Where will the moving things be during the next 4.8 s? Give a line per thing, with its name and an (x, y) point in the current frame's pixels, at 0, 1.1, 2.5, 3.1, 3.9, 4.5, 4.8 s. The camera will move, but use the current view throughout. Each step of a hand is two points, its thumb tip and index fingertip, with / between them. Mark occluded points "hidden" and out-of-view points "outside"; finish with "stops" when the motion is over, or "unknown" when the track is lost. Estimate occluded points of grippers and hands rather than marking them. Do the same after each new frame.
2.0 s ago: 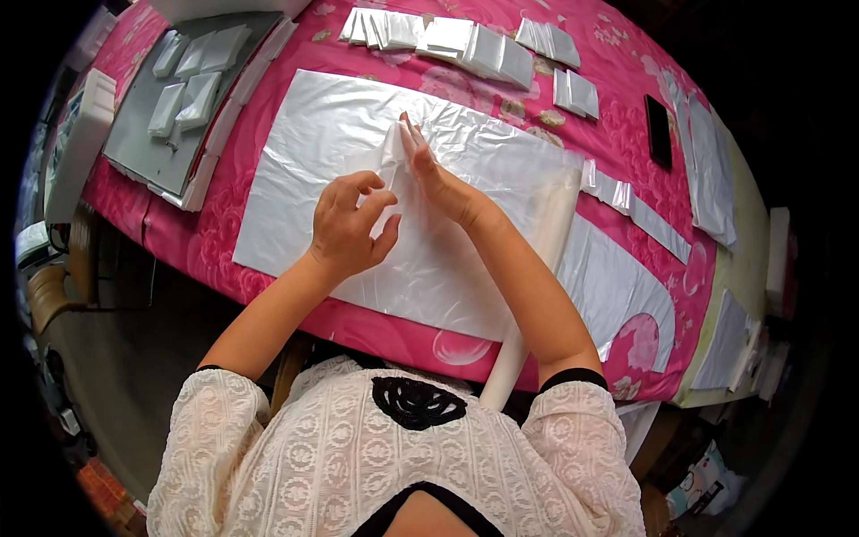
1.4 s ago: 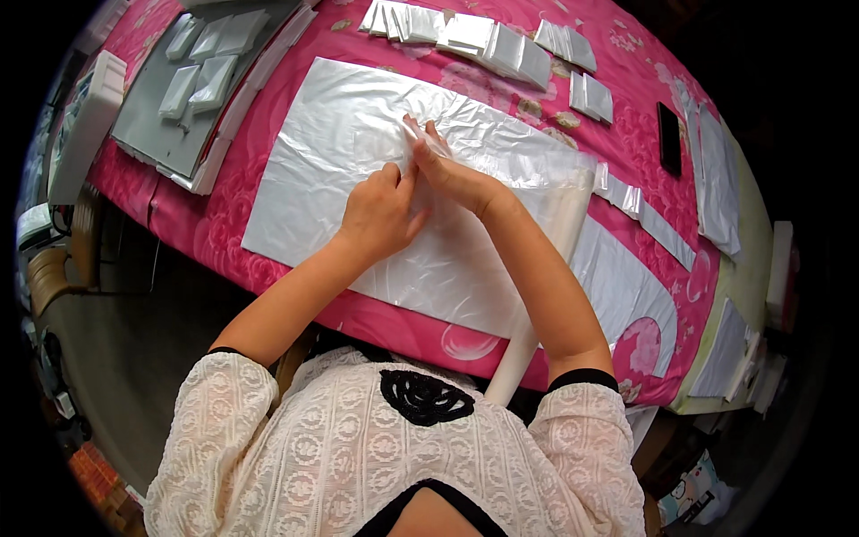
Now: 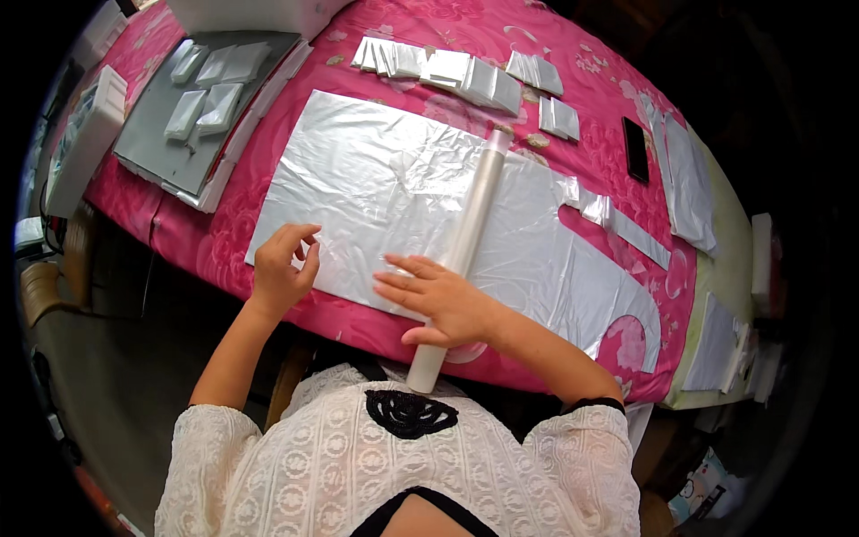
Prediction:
white plastic pipe: (462, 255) (325, 222) (401, 236) (372, 254) (370, 307) (326, 364) (400, 317)
thin translucent plastic apron: (409, 208) (338, 173) (419, 195) (400, 215) (409, 268) (494, 222) (462, 236)
left hand: (314, 246)/(317, 228) (277, 350)/(329, 319) (358, 345)/(401, 325) (357, 321)/(351, 314) (329, 360)/(349, 367) (279, 406)/(294, 396) (352, 323)/(362, 289)
right hand: (408, 334)/(387, 282) (329, 152)/(336, 128) (399, 279)/(385, 249) (376, 334)/(378, 304) (451, 210)/(458, 220) (563, 168)/(562, 173) (510, 169)/(510, 174)

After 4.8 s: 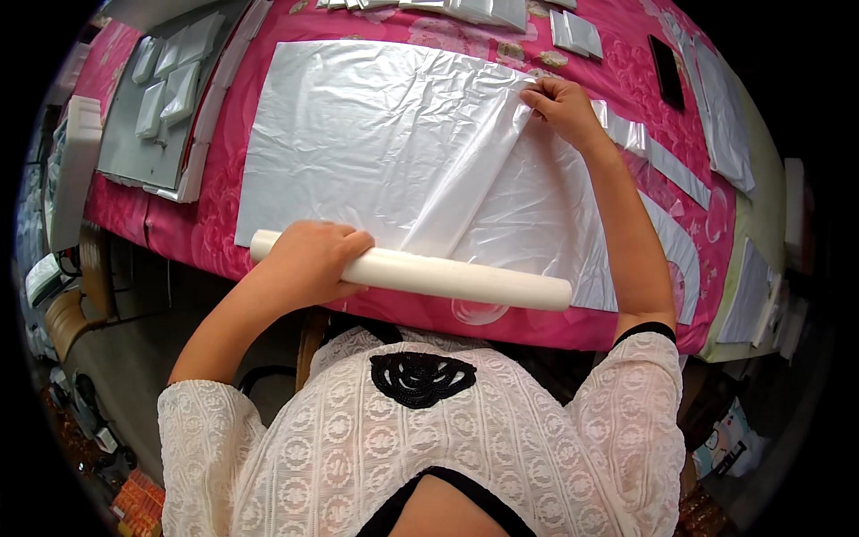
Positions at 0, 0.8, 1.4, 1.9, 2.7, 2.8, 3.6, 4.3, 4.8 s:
white plastic pipe: (413, 274) (445, 227) (566, 165) (471, 137) (477, 111) stops
thin translucent plastic apron: (476, 175) (464, 171) (459, 179) (455, 211) (444, 252) (445, 253) (456, 175) (454, 192) (456, 245)
left hand: (358, 291)/(364, 252) (438, 341)/(458, 270) (432, 322)/(459, 255) (433, 320)/(463, 286) (411, 337)/(425, 313) (415, 314)/(433, 283) (434, 229)/(428, 172) (442, 251)/(448, 204) (423, 276)/(439, 261)
right hand: (524, 93)/(526, 99) (486, 160)/(497, 120) (580, 192)/(588, 168) (481, 151)/(471, 121) (468, 261)/(443, 240) (464, 255)/(444, 235) (469, 203)/(470, 217) (467, 217)/(460, 176) (469, 240)/(454, 224)

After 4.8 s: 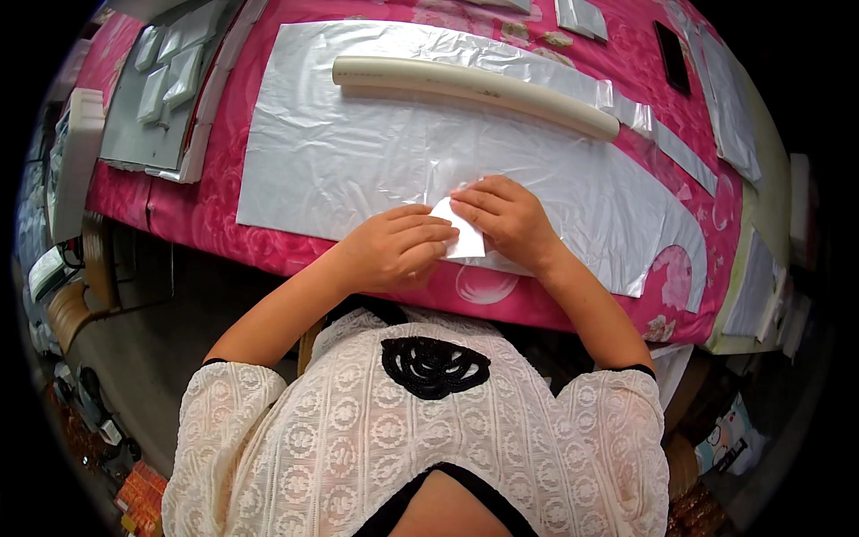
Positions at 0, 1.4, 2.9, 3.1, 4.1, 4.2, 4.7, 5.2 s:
white plastic pipe: (481, 86) (481, 86) (481, 86) (481, 86) (474, 100) (488, 125) (540, 203) (562, 217)
thin translucent plastic apron: (460, 222) (433, 178) hidden hidden hidden hidden hidden hidden
thin translucent plastic apron: (463, 150) (463, 150) (463, 150) (463, 150) (463, 150) (463, 150) (463, 150) (587, 196)
left hand: (426, 254)/(443, 238) (415, 198)/(387, 150) (342, 294)/(352, 293) (347, 302)/(350, 303) (391, 280)/(402, 250) (422, 268)/(431, 226) (527, 265)/(551, 199) (541, 272)/(573, 215)
right hand: (474, 217)/(459, 200) (453, 179)/(472, 200) (320, 301)/(313, 250) (343, 303)/(338, 284) (549, 148)/(557, 107) (543, 190)/(556, 151) (646, 225)/(661, 207) (677, 247)/(682, 251)

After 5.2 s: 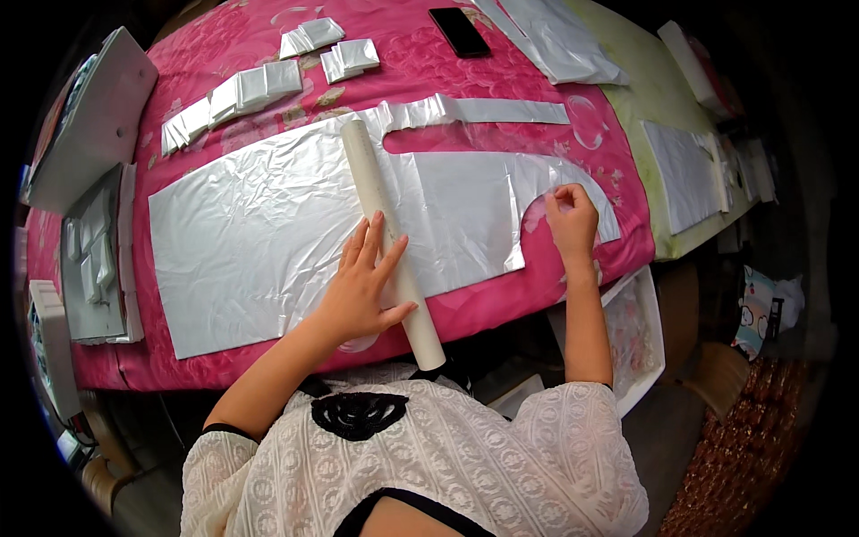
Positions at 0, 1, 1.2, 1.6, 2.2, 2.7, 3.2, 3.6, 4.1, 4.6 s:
white plastic pipe: (389, 244) (394, 247) (393, 246) (385, 247) (383, 246) (383, 246) (372, 252) (235, 290) (212, 309) (182, 323)
thin translucent plastic apron: (396, 215) (303, 237) (287, 238) (296, 241) (290, 240) (294, 236) (278, 238) (244, 244) (255, 250) (231, 249)
left hand: (406, 298)/(402, 236) (208, 262)/(205, 236) (338, 257)/(337, 214) (372, 259)/(361, 211) (375, 260)/(362, 215) (382, 259)/(367, 212) (302, 274)/(277, 217) (189, 355)/(180, 318) (218, 386)/(193, 364) (216, 408)/(228, 369)
right hand: (547, 195)/(554, 195) (406, 345)/(438, 336) (407, 347)/(437, 336) (382, 264)/(407, 263) (257, 138)/(274, 105) (222, 333)/(201, 290) (380, 267)/(361, 227) (247, 369)/(226, 353) (206, 296)/(181, 275) (149, 274)/(163, 230)

